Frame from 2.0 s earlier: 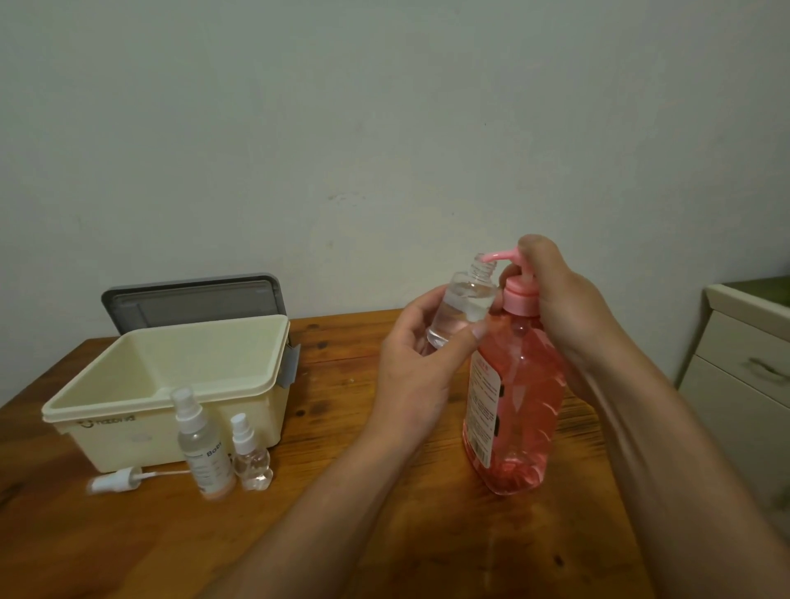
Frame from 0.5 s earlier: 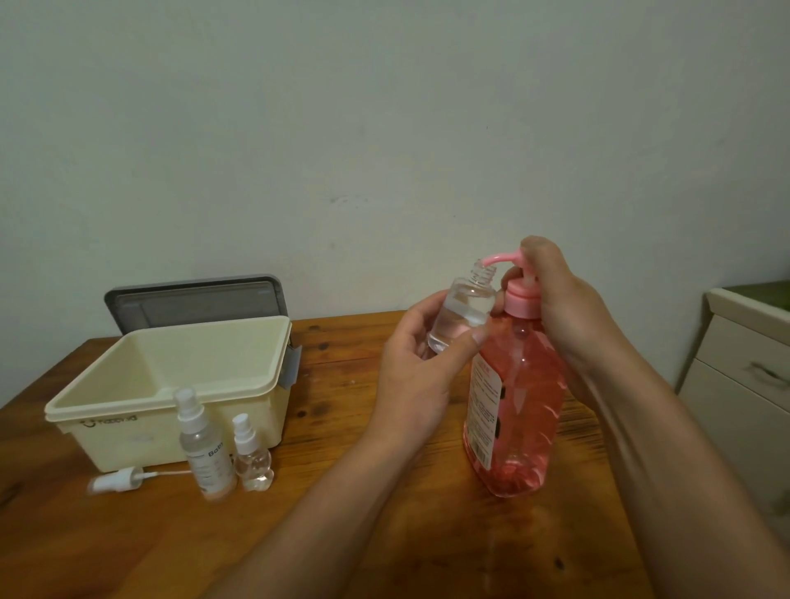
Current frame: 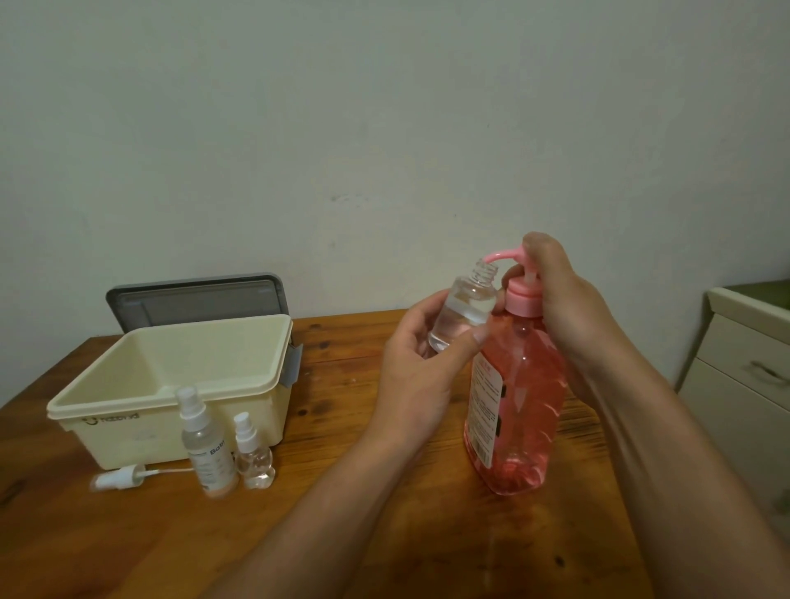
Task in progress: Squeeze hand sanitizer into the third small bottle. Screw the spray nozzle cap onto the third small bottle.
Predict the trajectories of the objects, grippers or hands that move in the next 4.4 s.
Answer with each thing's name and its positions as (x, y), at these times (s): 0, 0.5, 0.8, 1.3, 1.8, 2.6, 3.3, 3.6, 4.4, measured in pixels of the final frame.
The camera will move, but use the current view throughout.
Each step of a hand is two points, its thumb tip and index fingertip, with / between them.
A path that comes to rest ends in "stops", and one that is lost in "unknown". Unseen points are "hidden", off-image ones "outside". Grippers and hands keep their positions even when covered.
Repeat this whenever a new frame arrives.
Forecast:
clear round small bottle: (464, 311) (451, 314) (428, 325) (387, 346) (353, 357) (312, 405) (271, 445) (257, 456) (260, 467)
left hand: (485, 333)/(462, 294) (473, 335)/(448, 297) (453, 347)/(423, 305) (412, 371)/(385, 325) (375, 382)/(350, 335) (332, 435)/(301, 377) (153, 454)/(154, 439) (133, 465)/(112, 441) (127, 473)/(109, 458)
right hand: (525, 236)/(495, 284) (538, 215)/(482, 263) (515, 227)/(500, 251) (522, 212)/(523, 210) (426, 237)/(436, 205) (279, 420)/(294, 386) (240, 454)/(260, 416) (230, 468)/(249, 426) (226, 483)/(254, 434)

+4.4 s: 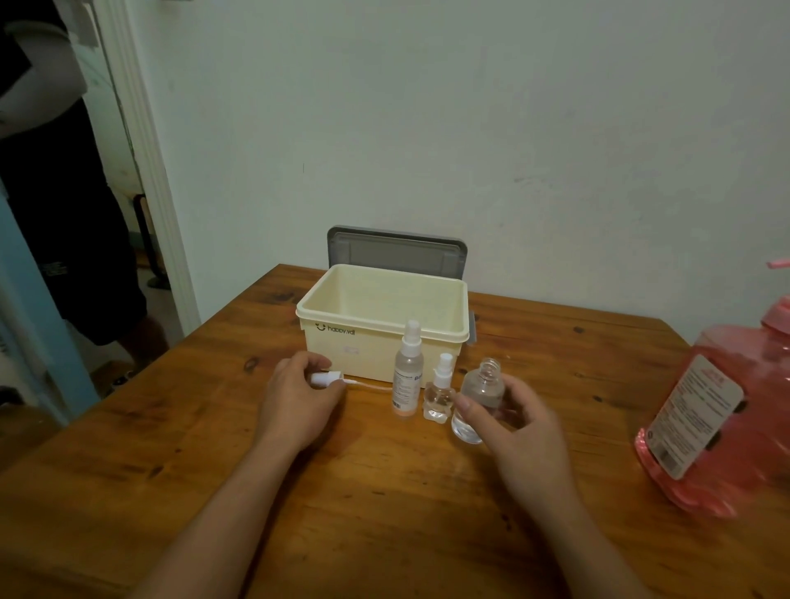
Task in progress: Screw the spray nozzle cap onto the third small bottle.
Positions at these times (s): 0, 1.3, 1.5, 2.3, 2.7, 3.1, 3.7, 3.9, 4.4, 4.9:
clear round small bottle: (478, 401) (477, 413) (478, 413) (472, 417) (477, 419) stops
white spray nozzle cap with tube: (326, 379) (402, 306) (400, 298) (459, 322) (476, 361) (478, 353) (484, 364) stops
left hand: (341, 375)/(327, 359) (411, 321)/(398, 274) (410, 312)/(397, 266) (461, 342)/(476, 297) (476, 378)/(502, 336) (485, 364)/(495, 318) (487, 375)/(490, 339) (486, 374)/(490, 347) (491, 363)/(489, 353) (488, 362)/(490, 355)
right hand: (458, 404)/(464, 373) (451, 415)/(463, 383) (453, 414)/(465, 383) (446, 420)/(459, 390) (454, 416)/(462, 392) (451, 420)/(461, 392) (454, 418)/(462, 389) (455, 417)/(466, 391) stops

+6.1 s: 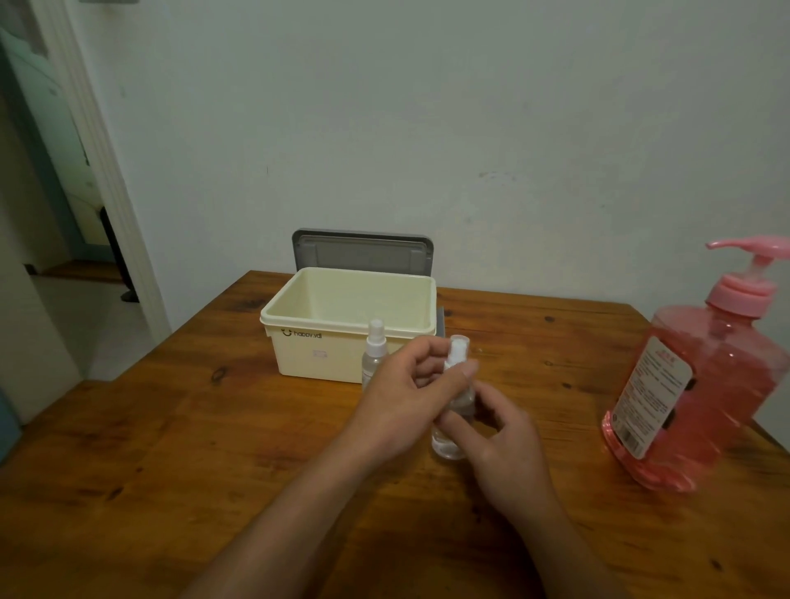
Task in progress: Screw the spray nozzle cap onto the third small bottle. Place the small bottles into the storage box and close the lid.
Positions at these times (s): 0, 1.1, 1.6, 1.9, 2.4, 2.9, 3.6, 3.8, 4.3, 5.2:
clear round small bottle: (453, 419) (452, 421) (453, 422) (451, 424) (451, 423) (451, 421) (432, 400) (434, 396) (447, 325) (386, 284)
white spray nozzle cap with tube: (457, 354) (453, 359) (457, 358) (452, 362) (454, 359) (455, 356) (432, 337) (432, 333) (441, 273) (359, 253)
left hand: (472, 368)/(467, 352) (477, 373)/(474, 346) (468, 374)/(472, 342) (481, 373)/(474, 355) (472, 375)/(467, 344) (472, 378)/(474, 343) (448, 355)/(447, 324) (452, 355)/(447, 311) (396, 325)/(376, 276) (379, 332)/(364, 291)
right hand: (431, 411)/(435, 383) (435, 417)/(434, 382) (434, 416)/(432, 386) (431, 420)/(433, 387) (433, 416)/(430, 380) (434, 417)/(431, 378) (422, 412)/(430, 375) (433, 410)/(433, 375) (443, 332)/(446, 305) (374, 286)/(388, 274)

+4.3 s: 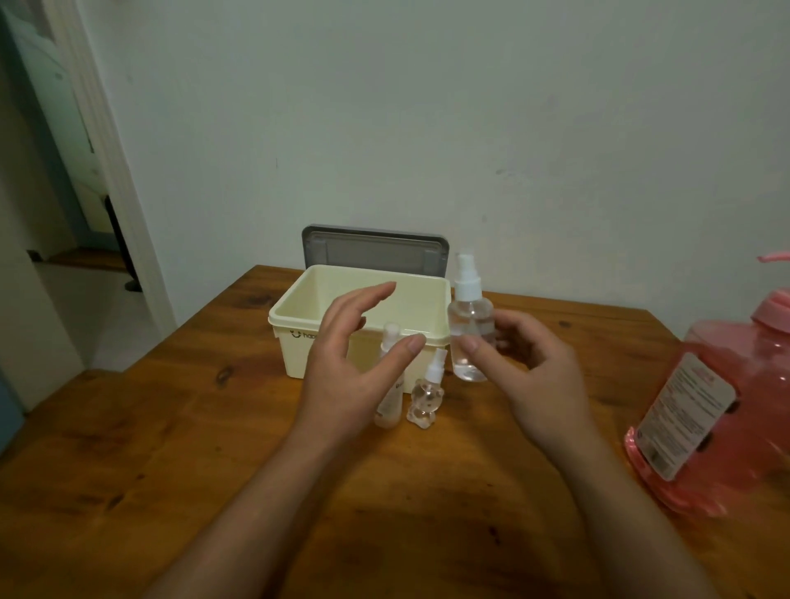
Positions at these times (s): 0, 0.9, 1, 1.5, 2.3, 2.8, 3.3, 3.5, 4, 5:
clear round small bottle: (472, 336) (401, 287) (396, 295) hidden hidden hidden hidden hidden hidden hidden
white spray nozzle cap with tube: (467, 279) (375, 253) (367, 270) hidden hidden hidden hidden hidden hidden hidden
slim spray bottle with white label: (390, 385) (390, 385) (390, 385) (390, 385) (390, 385) (384, 365) (383, 359) (381, 337) (373, 312) (383, 313)
left hand: (417, 335)/(396, 281) (396, 339)/(381, 295) (397, 341)/(382, 297) (397, 341)/(388, 298) (400, 344)/(392, 304) (403, 360)/(386, 328) (396, 358)/(384, 332) (382, 331)/(373, 312) (366, 311)/(362, 293) (365, 331)/(365, 309)
right hand: (467, 343)/(469, 313) (389, 288)/(403, 276) (382, 298)/(398, 285) (389, 327)/(395, 330) (397, 340)/(400, 343) (380, 323)/(377, 315) (391, 305)/(374, 300) (394, 314)/(368, 309) (376, 325)/(365, 305) (385, 322)/(393, 316)

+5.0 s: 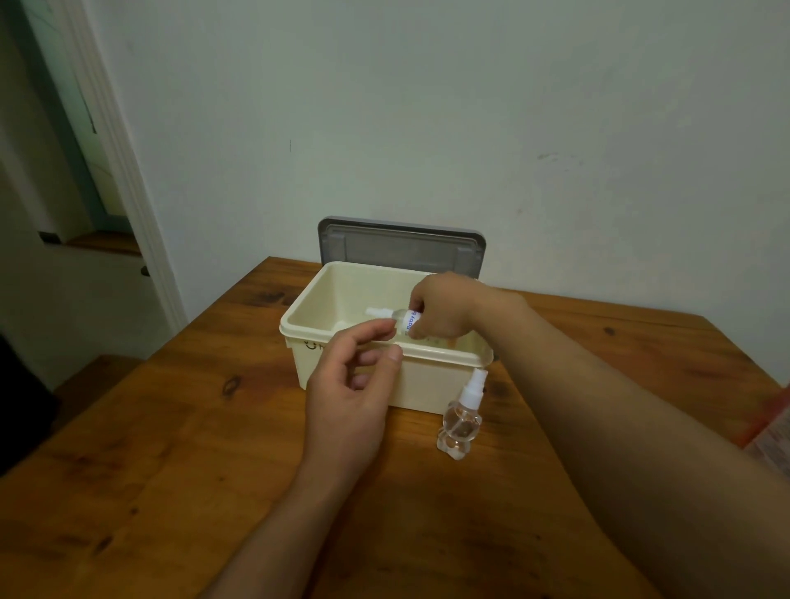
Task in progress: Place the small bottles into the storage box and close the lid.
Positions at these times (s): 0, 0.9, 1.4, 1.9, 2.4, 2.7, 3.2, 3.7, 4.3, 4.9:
bear-shaped clear spray bottle: (462, 422) (462, 422) (463, 418) (462, 418) (420, 354) (398, 338) (400, 324) (413, 297) (408, 334) (411, 337)
left hand: (392, 348)/(392, 322) (421, 369)/(425, 345) (484, 417)/(460, 374) (487, 432)/(470, 389) (447, 372)/(418, 325) (427, 355)/(391, 315) (432, 360)/(378, 314) (400, 353)/(397, 336) stops
right hand: (410, 329)/(418, 321) (420, 348)/(422, 350) (411, 336)/(417, 332) (406, 314)/(406, 311) (398, 288)/(390, 293) (405, 303)/(395, 312) (388, 326)/(392, 311) (406, 304)/(404, 292) (415, 338)/(419, 330) (422, 336)/(430, 338)

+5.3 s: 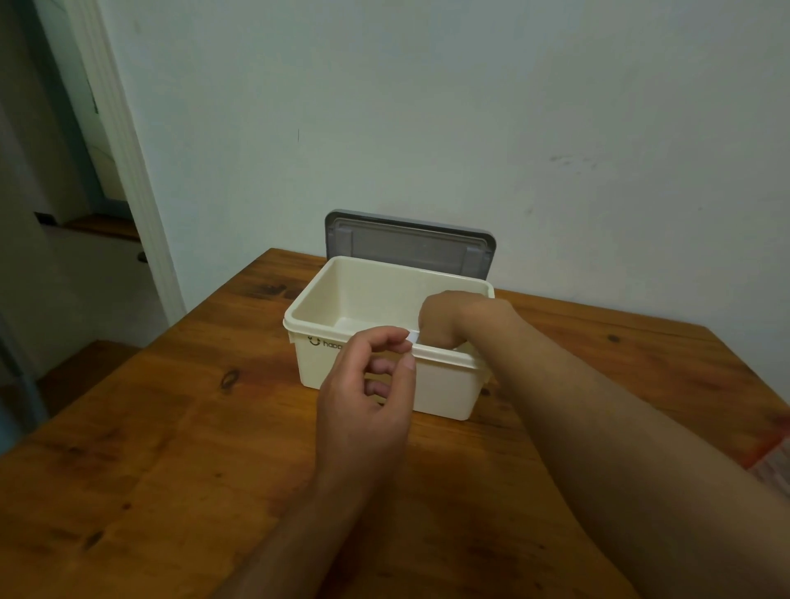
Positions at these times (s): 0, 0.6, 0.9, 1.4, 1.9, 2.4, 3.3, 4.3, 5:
gray storage box lid: (410, 245) (410, 245) (410, 245) (410, 245) (410, 245) (407, 244) (404, 250) (397, 295) (397, 303)
left hand: (407, 355)/(407, 333) (383, 330)/(382, 307) (350, 276)/(349, 258) (353, 241)/(357, 219) (334, 211)/(322, 201) (338, 215)/(348, 223) (306, 228)/(323, 227) (306, 294)/(325, 277) (303, 299)/(327, 292)
right hand: (425, 336)/(431, 341) (431, 322)/(430, 323) (433, 304)/(429, 308) (478, 247)/(475, 230) (488, 261)/(516, 237) (478, 274)/(471, 247) (479, 267)/(492, 235) (484, 338)/(491, 296) (488, 344)/(478, 323)

